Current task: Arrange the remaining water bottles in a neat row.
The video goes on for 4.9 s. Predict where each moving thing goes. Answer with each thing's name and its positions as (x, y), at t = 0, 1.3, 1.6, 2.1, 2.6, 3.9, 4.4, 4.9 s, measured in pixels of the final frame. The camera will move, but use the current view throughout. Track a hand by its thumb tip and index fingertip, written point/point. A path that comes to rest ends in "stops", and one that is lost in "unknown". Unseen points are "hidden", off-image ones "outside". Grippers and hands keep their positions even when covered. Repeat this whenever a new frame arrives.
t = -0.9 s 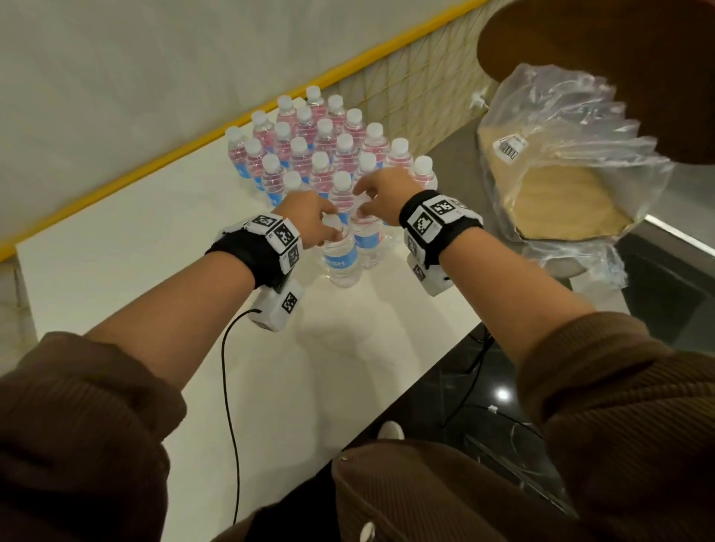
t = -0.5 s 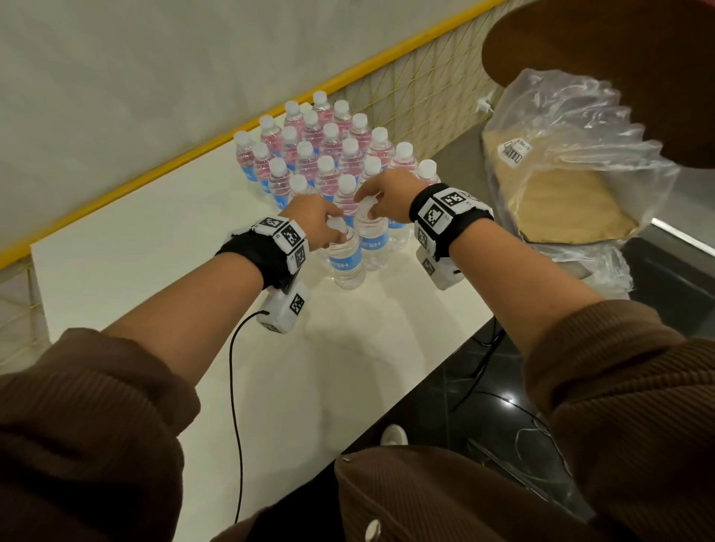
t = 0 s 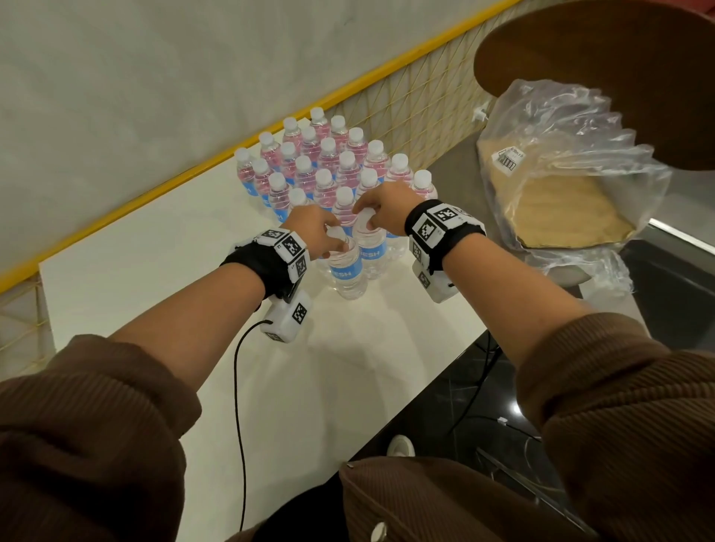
small water bottle with blue label: (423, 190) (422, 211) (422, 210) (421, 210) (421, 210) (422, 203) stops
left hand: (347, 246)/(338, 228) (389, 193)/(401, 182) (395, 198)/(398, 179) (396, 197)/(399, 178) (398, 198)/(399, 179) (362, 274)/(306, 250) (364, 253)/(297, 219) (375, 224)/(381, 202)
right hand: (372, 220)/(355, 206) (415, 179)/(421, 166) (417, 180)/(421, 166) (422, 179)/(418, 164) (419, 179)/(417, 164) (374, 257)/(402, 243) (398, 247)/(432, 220) (412, 211)/(425, 188)

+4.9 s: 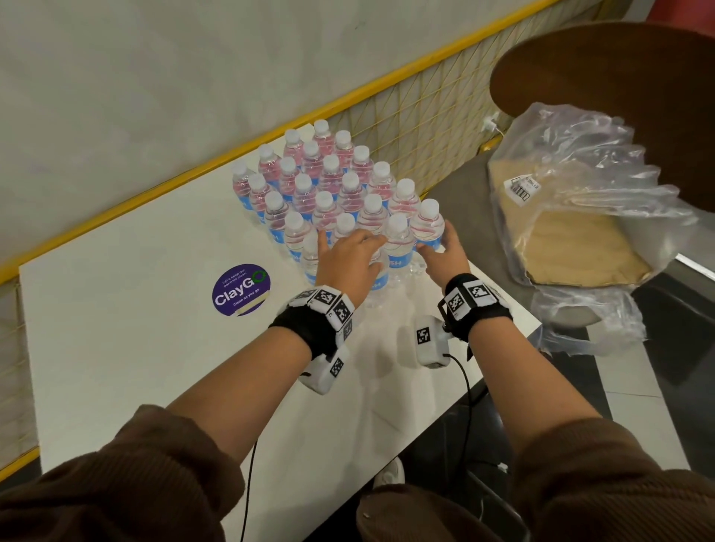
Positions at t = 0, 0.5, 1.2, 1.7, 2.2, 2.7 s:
left hand: (377, 258)/(384, 233) (317, 236)/(324, 216) (317, 249)/(325, 239) (345, 285)/(350, 263) (341, 282)/(348, 262) (342, 278)/(345, 246)
right hand: (417, 242)/(433, 217) (400, 242)/(406, 220) (330, 284)/(328, 261) (369, 258)/(368, 234) (372, 256)/(366, 234) (377, 262)/(377, 228)

